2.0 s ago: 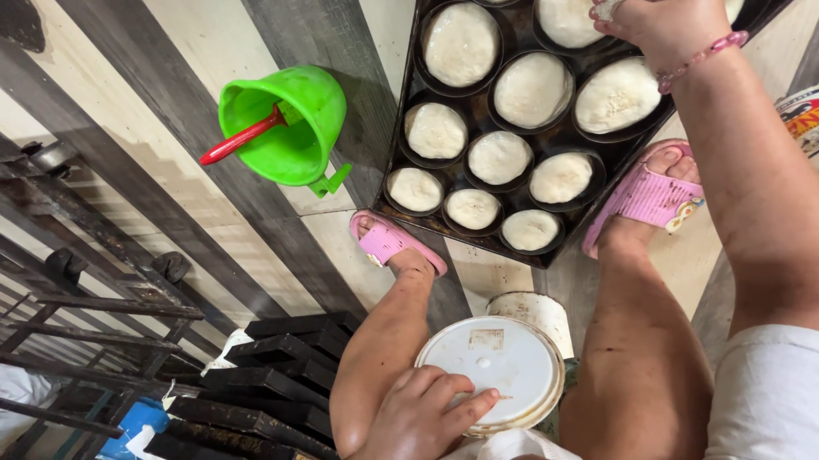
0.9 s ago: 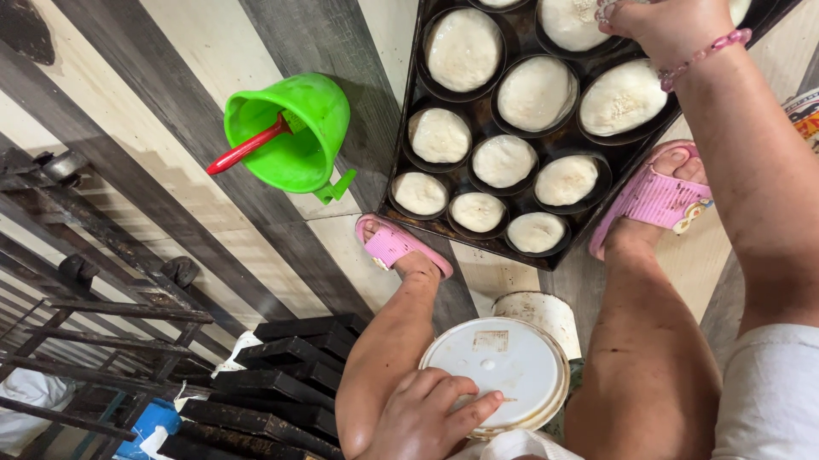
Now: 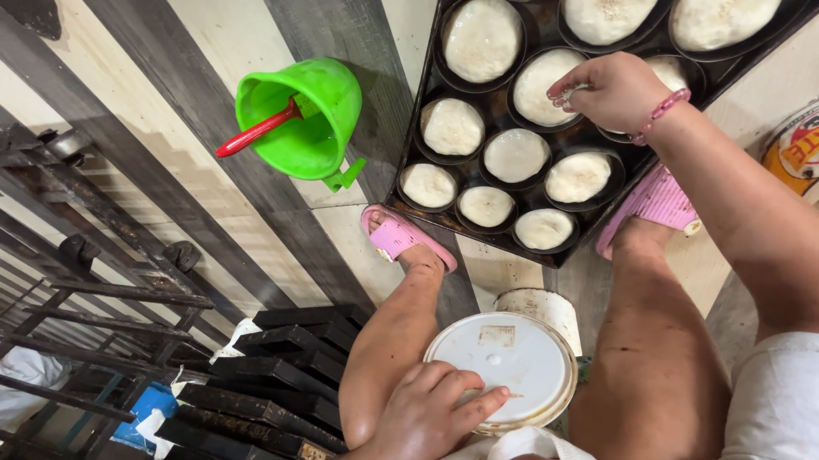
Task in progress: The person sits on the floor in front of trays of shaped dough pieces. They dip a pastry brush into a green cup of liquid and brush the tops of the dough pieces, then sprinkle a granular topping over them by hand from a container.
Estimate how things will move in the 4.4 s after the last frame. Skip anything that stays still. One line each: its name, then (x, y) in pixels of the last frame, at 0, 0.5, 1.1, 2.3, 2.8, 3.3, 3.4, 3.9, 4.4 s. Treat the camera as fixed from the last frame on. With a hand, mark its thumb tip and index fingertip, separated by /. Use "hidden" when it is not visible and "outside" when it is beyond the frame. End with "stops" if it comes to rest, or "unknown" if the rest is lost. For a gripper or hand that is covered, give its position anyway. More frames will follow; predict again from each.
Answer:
round white plastic lid: (498, 365) (497, 366) (496, 367) (493, 376) (476, 400) (470, 401) (472, 402) (479, 401) (483, 400)
handful of pale granular topping: (571, 93) (569, 93) (568, 93) (532, 153) (513, 136) (512, 137) (509, 137) stops
left hand: (477, 424)/(506, 393) (479, 425)/(505, 394) (478, 428)/(504, 396) (472, 430)/(502, 405) (461, 448)/(487, 426) (458, 454)/(482, 428) (460, 453)/(483, 429) (465, 453)/(490, 430) (468, 451)/(493, 429)
right hand: (570, 99)/(555, 93) (568, 103)/(551, 94) (567, 104)/(552, 94) (531, 160)/(523, 153) (509, 146)/(503, 139) (505, 146)/(504, 139) (502, 147)/(501, 138) stops

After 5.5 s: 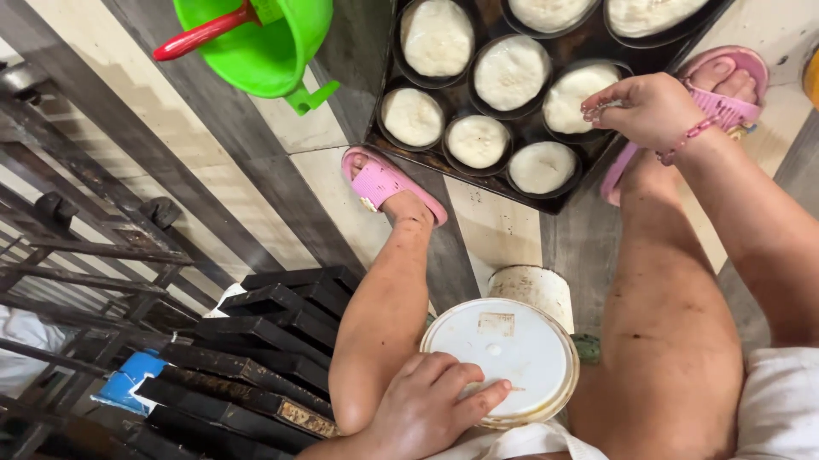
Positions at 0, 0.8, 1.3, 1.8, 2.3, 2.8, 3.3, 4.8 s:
round white plastic lid: (496, 356) (495, 357) (495, 357) (495, 357) (495, 358) (494, 359) (493, 359) (463, 367)
handful of pale granular topping: (598, 109) (596, 110) (598, 110) (600, 109) (598, 111) (597, 112) (595, 113) (551, 147)
left hand: (475, 409)/(508, 387) (473, 412)/(506, 388) (475, 412)/(506, 390) (473, 412)/(506, 389) (474, 412)/(506, 390) (472, 412)/(505, 391) (472, 414)/(505, 391) (451, 417)/(475, 395)
right hand: (594, 118)/(586, 111) (600, 115)/(587, 105) (590, 117)/(588, 108) (592, 121)/(589, 108) (595, 119)/(589, 109) (597, 120)/(588, 109) (595, 121)/(587, 109) (553, 153)/(538, 148)

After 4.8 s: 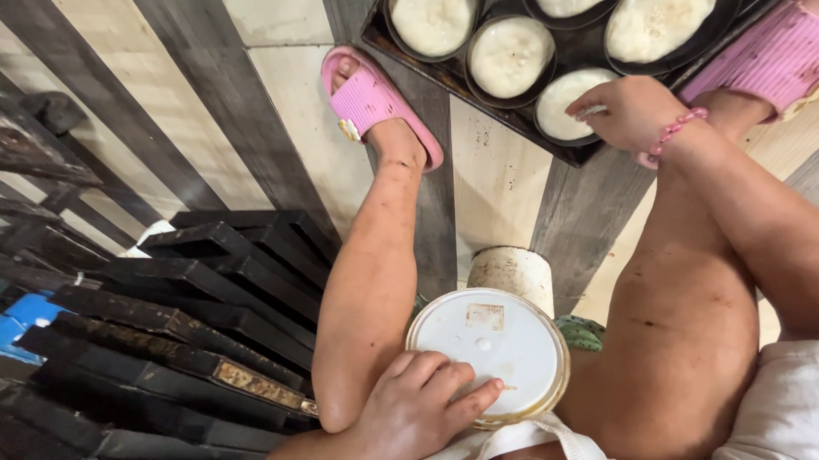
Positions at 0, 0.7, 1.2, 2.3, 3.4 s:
round white plastic lid: (485, 351) (479, 350) (481, 351) (483, 352) (507, 364)
handful of pale granular topping: (587, 112) (590, 108) (590, 111) (602, 106) (566, 89)
left hand: (468, 406)/(500, 385) (466, 409)/(495, 383) (468, 411)/(497, 384) (468, 409)/(499, 385) (523, 422)/(520, 427)
right hand: (589, 119)/(571, 111) (599, 115)/(576, 110) (591, 117)/(575, 113) (594, 118)/(587, 107) (555, 96)/(551, 89)

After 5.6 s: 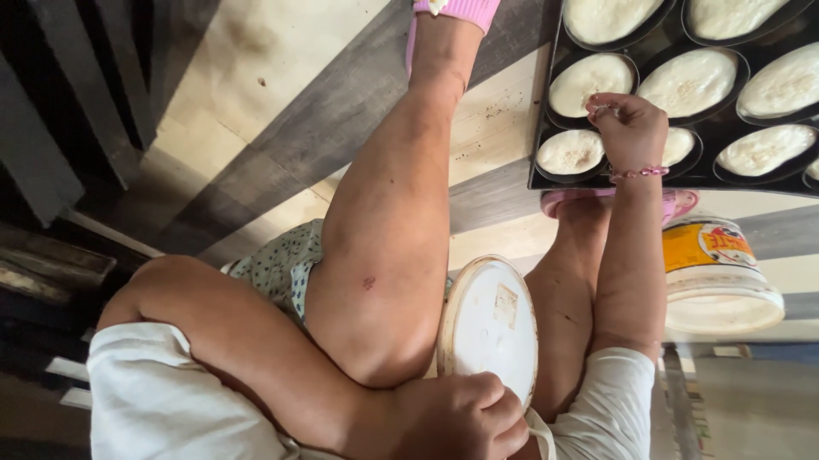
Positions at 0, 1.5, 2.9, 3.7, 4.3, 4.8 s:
handful of pale granular topping: (601, 110) (621, 20) (641, 26) (716, 43) hidden hidden
right hand: (598, 107)/(595, 98) (621, 17)/outside (611, 19)/(621, 11) (779, 18)/(752, 24) (802, 6)/(777, 14) outside/(770, 9)

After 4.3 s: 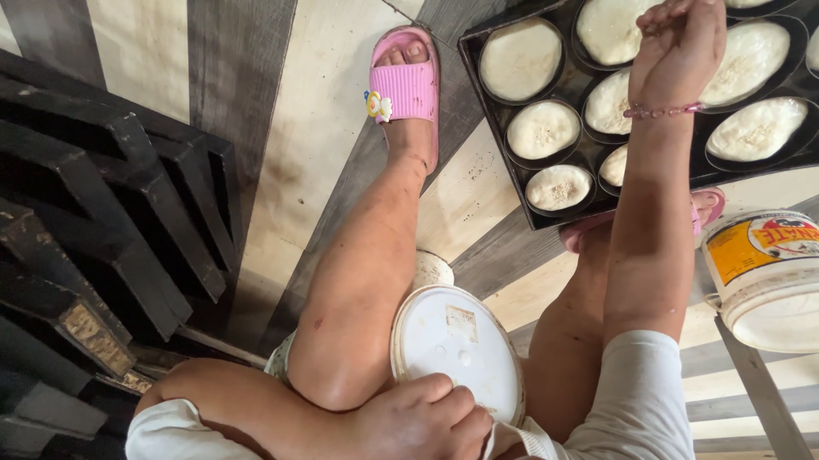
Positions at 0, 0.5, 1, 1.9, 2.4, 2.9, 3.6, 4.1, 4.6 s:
handful of pale granular topping: hidden hidden hidden hidden hidden hidden hidden (713, 46) (689, 64)
left hand: (459, 441)/(444, 435) (459, 438)/(441, 434) (458, 441)/(441, 436) (460, 436)/(445, 426) (465, 432)/(462, 416) (469, 430)/(454, 421) (463, 433)/(457, 418) (469, 427)/(453, 424) (465, 422)/(451, 416)
right hand: outside/(685, 12) outside/(674, 11) outside/(664, 18) outside/(798, 295) (807, 268)/(787, 240) outside/(807, 230) unknown

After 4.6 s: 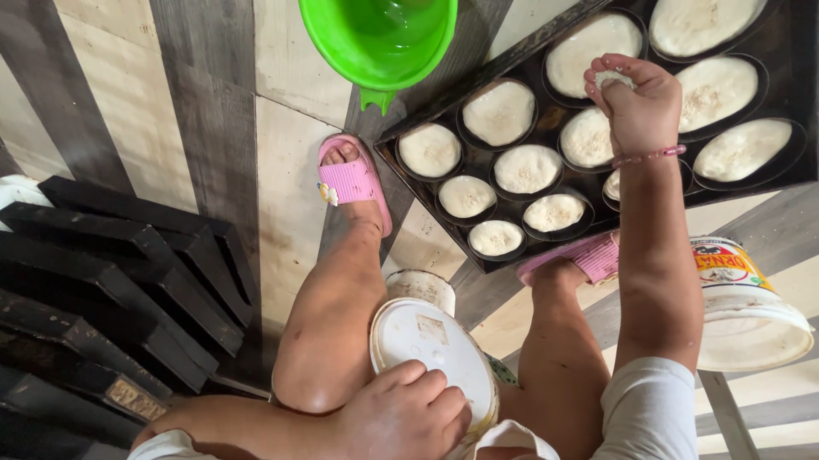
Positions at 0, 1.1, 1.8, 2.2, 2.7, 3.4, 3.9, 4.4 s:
handful of pale granular topping: (613, 80) (624, 77) (629, 74) (627, 77) (661, 64) (745, 32) (744, 36) (737, 39)
right hand: (608, 80)/(604, 60) (612, 73)/(618, 61) (624, 79)/(621, 57) (609, 75)/(614, 62) (664, 70)/(671, 45) (743, 31)/(757, 7) (738, 32)/(759, 22) (733, 48)/(751, 23)

